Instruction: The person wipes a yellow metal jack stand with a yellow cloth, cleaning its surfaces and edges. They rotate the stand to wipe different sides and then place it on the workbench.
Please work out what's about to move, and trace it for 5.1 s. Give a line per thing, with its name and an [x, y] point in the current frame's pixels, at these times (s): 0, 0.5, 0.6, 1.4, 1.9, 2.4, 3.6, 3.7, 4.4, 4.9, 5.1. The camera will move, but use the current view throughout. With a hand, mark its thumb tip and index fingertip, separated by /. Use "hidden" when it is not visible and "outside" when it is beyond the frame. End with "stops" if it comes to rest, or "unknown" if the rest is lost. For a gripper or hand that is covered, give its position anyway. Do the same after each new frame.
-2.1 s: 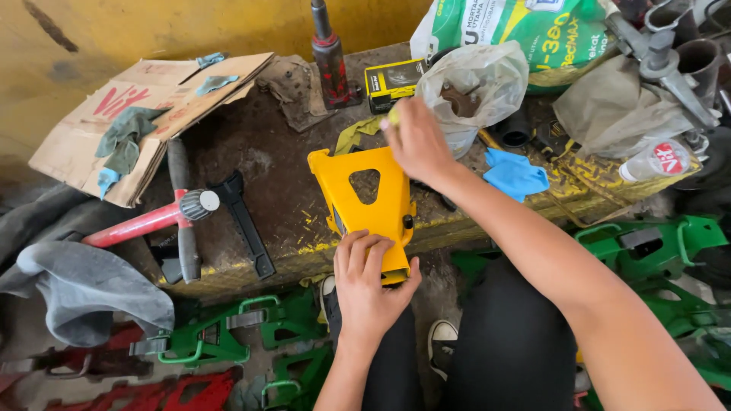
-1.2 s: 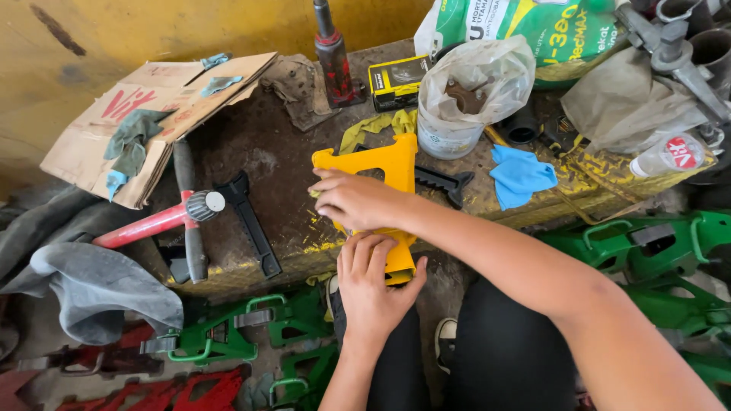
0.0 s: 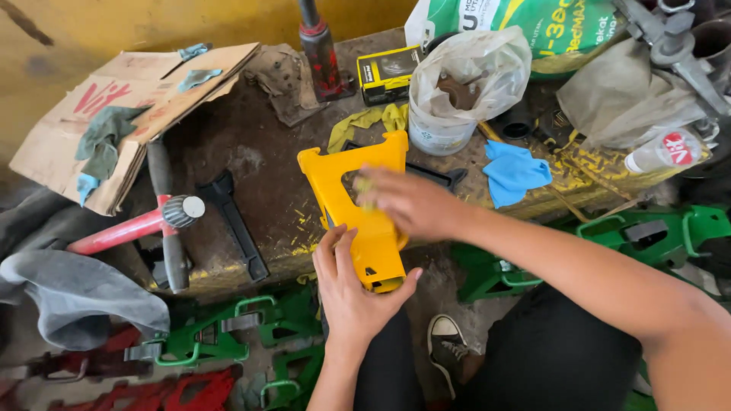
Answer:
yellow cloth: [364, 187] [380, 161] [382, 149] [389, 118] [391, 113] [390, 116] [309, 166] [321, 169] [384, 186] [349, 181] [337, 179]
left hand: [415, 271]/[353, 230] [413, 271]/[355, 232] [414, 272]/[357, 233] [412, 267]/[357, 234] [409, 271]/[361, 237] [407, 274]/[357, 237] [408, 274]/[353, 237] [409, 273]/[350, 234] [415, 277]/[344, 238] [415, 276]/[325, 225] [411, 275]/[350, 246]
right hand: [384, 210]/[362, 201] [386, 181]/[377, 170] [395, 165]/[380, 150] [389, 124]/[391, 114] [392, 105]/[386, 133] [391, 109]/[399, 130] [315, 179]/[304, 167] [309, 194]/[293, 181] [382, 192]/[367, 185] [388, 170]/[376, 157] [382, 155]/[369, 141]

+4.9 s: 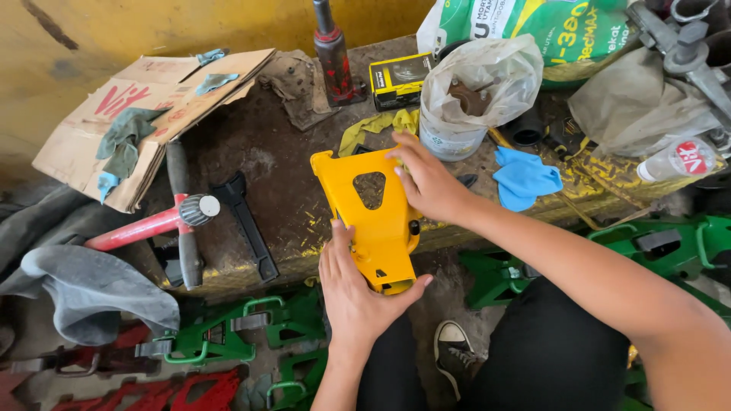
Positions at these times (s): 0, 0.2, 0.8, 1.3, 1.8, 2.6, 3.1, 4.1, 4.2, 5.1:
yellow metal jack stand: [372, 213] [371, 211] [370, 212] [373, 211] [370, 204] [371, 213] [370, 212] [368, 214] [370, 214] [368, 186]
yellow cloth: [361, 182] [348, 180] [313, 174] [332, 203] [355, 236] [389, 169] [383, 177] [334, 164] [340, 164] [394, 171]
left hand: [425, 277]/[338, 223] [421, 275]/[362, 245] [427, 278]/[358, 234] [429, 278]/[350, 231] [428, 276]/[331, 230] [425, 279]/[345, 227] [427, 278]/[343, 224] [428, 276]/[342, 221] [429, 275]/[349, 226] [419, 235]/[356, 178]
right hand: [399, 172]/[387, 158] [394, 158]/[382, 143] [313, 186]/[306, 168] [317, 212]/[330, 206] [360, 242]/[342, 231] [385, 182]/[385, 163] [380, 186]/[384, 169] [328, 172]/[335, 151] [327, 193]/[330, 170] [393, 178]/[385, 174]

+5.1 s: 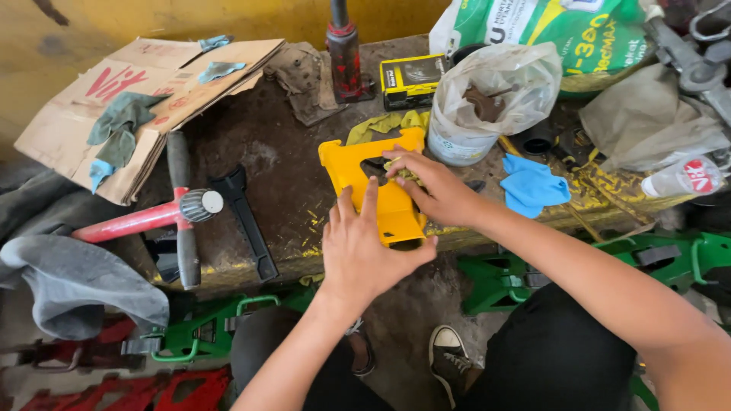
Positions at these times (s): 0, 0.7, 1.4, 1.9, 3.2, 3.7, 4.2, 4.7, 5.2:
yellow metal jack stand: [379, 188] [382, 209] [379, 214] [378, 220] [375, 217] [375, 212] stops
yellow cloth: [404, 172] [408, 150] [416, 134] [409, 136] [351, 155] [392, 153] [387, 157] [426, 154] [404, 163]
left hand: [431, 242]/[367, 178] [444, 277]/[380, 205] [441, 289]/[379, 212] [442, 295]/[389, 215] [440, 289]/[386, 204] [442, 286]/[383, 198] [442, 281]/[382, 217] [441, 281]/[383, 216] [441, 280]/[389, 216]
right hand: [403, 180]/[394, 176] [420, 162]/[397, 151] [421, 144]/[418, 128] [415, 146]/[410, 131] [349, 166]/[347, 149] [406, 155]/[405, 138] [399, 166]/[400, 146] [429, 149]/[423, 144] [408, 172]/[409, 159]

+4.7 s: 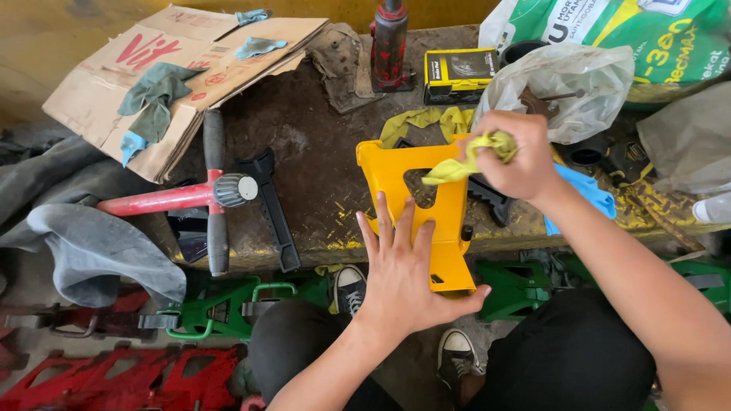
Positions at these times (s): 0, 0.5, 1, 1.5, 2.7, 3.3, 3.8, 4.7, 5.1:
yellow metal jack stand: [420, 211] [420, 210] [424, 210] [423, 205] [412, 159] [409, 170] [413, 178] [420, 172] [419, 169]
yellow cloth: [477, 155] [448, 162] [441, 169] [455, 160] [466, 213] [417, 251] [457, 249] [472, 239] [494, 209]
left hand: [483, 294]/[424, 218] [483, 293]/[431, 219] [487, 292]/[436, 217] [486, 282]/[433, 214] [471, 183]/[424, 169] [474, 171]/[429, 165] [464, 151]/[415, 135] [453, 122]/[406, 126] [384, 186]/[365, 186]
right hand: [481, 150]/[475, 145] [452, 172]/[454, 158] [447, 177]/[446, 149] [458, 176]/[460, 149] [476, 179]/[455, 188] [404, 222]/[397, 232] [436, 231]/[434, 246] [454, 228]/[457, 236] [474, 168]/[479, 200]

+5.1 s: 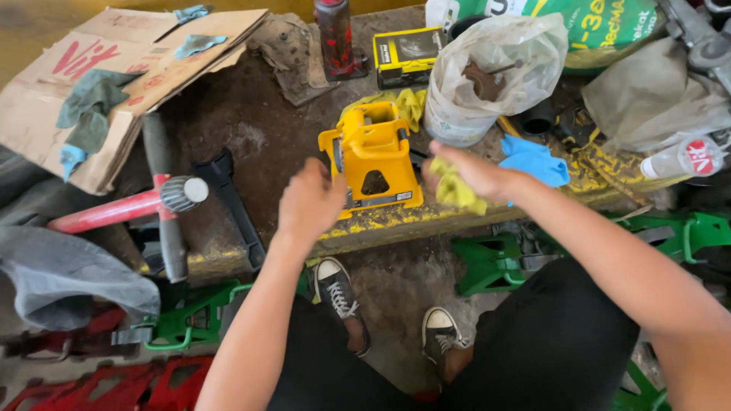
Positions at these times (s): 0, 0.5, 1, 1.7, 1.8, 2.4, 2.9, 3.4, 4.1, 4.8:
yellow cloth: [455, 188] [418, 200] [402, 223] [406, 239] [416, 244] [405, 213] [423, 205] [412, 192] [383, 221] [380, 217]
silver locking pin on a chain: hidden [379, 211] [382, 209] [383, 205] [384, 203] [380, 202] [382, 207] [379, 204] [362, 219] [351, 215]
left hand: [343, 177]/[326, 179] [379, 212]/[375, 198] [378, 213]/[383, 197] [379, 210]/[384, 196] [376, 203]/[384, 193] [378, 207]/[379, 187] [379, 205]/[381, 187] [363, 184]/[380, 178] [343, 191]/[370, 175] [342, 175]/[367, 163]
right hand: [432, 150]/[440, 181] [405, 187]/[413, 165] [395, 216]/[377, 202] [404, 235]/[394, 224] [409, 241]/[399, 235] [396, 202]/[389, 194] [413, 200]/[411, 189] [402, 178]/[401, 168] [370, 226]/[362, 213] [367, 217]/[359, 204]

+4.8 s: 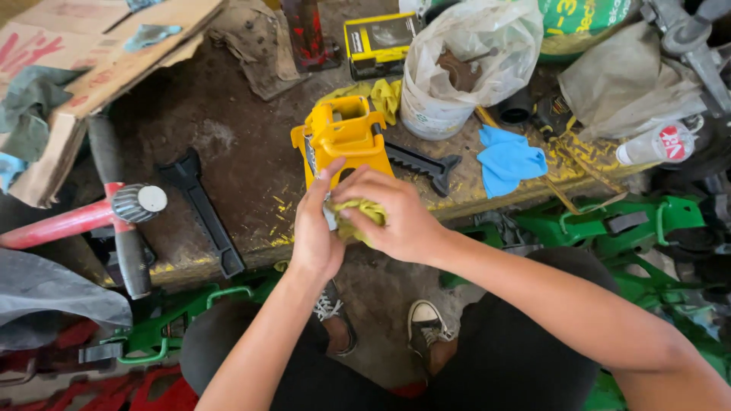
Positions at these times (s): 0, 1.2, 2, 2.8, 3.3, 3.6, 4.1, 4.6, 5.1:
yellow metal jack stand: [345, 146] [345, 146] [345, 146] [345, 146] [341, 147] [345, 146] [340, 146] [337, 151] [299, 150]
yellow cloth: [360, 217] [353, 216] [364, 236] [413, 193] [421, 196] [421, 198] [417, 201] [410, 200] [437, 126]
left hand: [319, 173]/[345, 159] [290, 172]/[346, 154] [307, 175]/[352, 169] [313, 189]/[306, 189] [299, 188]/[293, 160] [317, 184]/[288, 146] [361, 171]/[295, 108] [374, 107]/[304, 92] [295, 111]/[250, 115]
right hand: [346, 217]/[337, 204] [340, 215]/[329, 200] [349, 231]/[337, 220] [403, 182]/[396, 169] [409, 186]/[402, 172] [408, 190]/[401, 177] [405, 195]/[399, 182] [400, 198]/[390, 184] [439, 116]/[438, 95]

